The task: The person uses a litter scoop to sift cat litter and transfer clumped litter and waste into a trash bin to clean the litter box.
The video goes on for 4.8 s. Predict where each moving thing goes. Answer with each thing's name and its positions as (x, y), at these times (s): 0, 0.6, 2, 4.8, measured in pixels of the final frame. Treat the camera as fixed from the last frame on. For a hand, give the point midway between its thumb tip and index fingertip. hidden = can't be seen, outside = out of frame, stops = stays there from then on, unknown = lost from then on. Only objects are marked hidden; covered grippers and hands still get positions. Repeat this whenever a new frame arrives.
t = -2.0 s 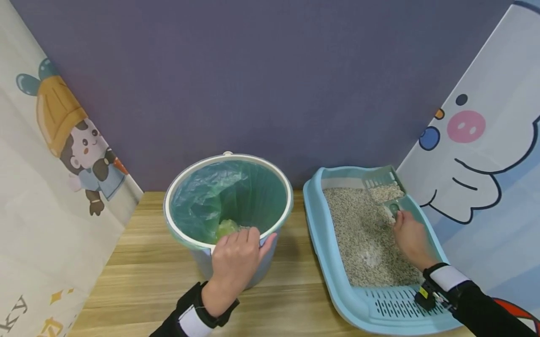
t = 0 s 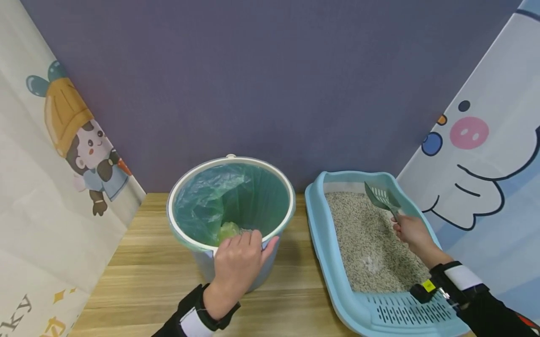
green slotted litter scoop: (384, 200) (376, 190) (254, 196) hidden
right hand: (399, 218) (397, 217) (290, 206) unknown

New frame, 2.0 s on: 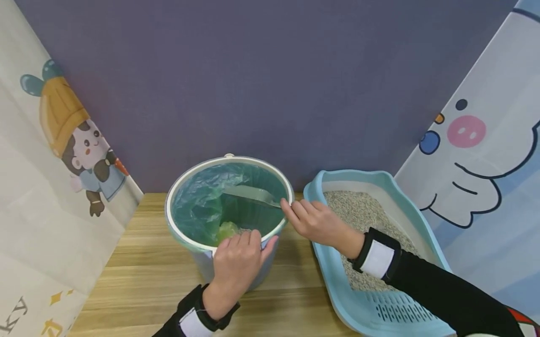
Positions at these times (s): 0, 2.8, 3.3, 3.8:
green slotted litter scoop: (253, 196) hidden (357, 219) hidden

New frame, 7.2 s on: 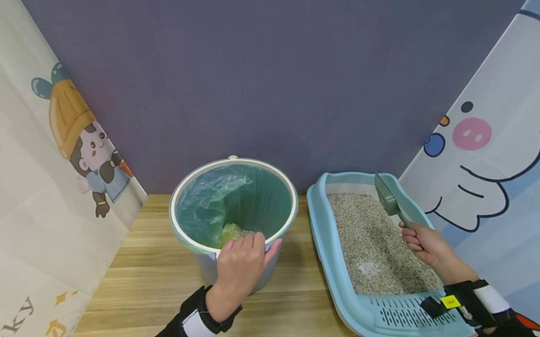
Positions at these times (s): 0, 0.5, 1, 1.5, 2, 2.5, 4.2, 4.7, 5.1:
green slotted litter scoop: (388, 198) (387, 186) (420, 174) (388, 199) (352, 172) (272, 159) (377, 228) (380, 234) (383, 239)
right hand: (409, 222) (413, 215) (426, 210) (410, 223) (378, 197) (306, 179) (405, 239) unknown

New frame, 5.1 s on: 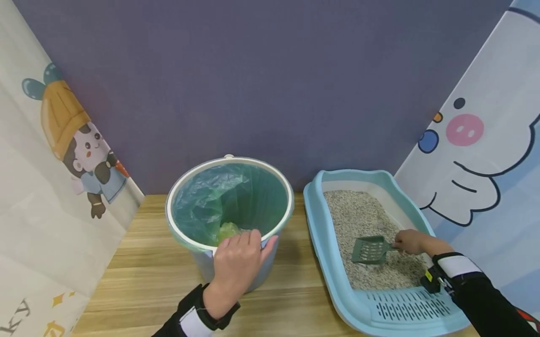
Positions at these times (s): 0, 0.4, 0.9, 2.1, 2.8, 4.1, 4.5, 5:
left hand: (264, 246) (267, 247) (367, 280) (398, 320) (394, 321) (346, 304) (336, 296) (329, 279)

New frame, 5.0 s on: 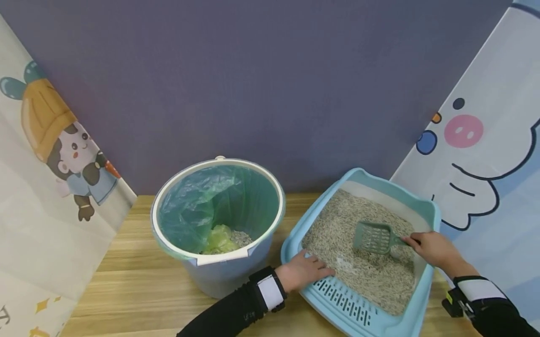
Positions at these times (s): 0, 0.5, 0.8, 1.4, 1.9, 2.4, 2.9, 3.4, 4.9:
green slotted litter scoop: (376, 239) (380, 238) (380, 243) (395, 232) (394, 231) (393, 231) (394, 230) (395, 233) (391, 246)
left hand: (322, 284) (321, 276) (336, 289) (373, 328) (365, 323) (340, 293) (325, 284) (320, 283) (311, 281)
right hand: (414, 248) (416, 250) (416, 251) (429, 234) (432, 237) (435, 247) (432, 252) (431, 256) (430, 271)

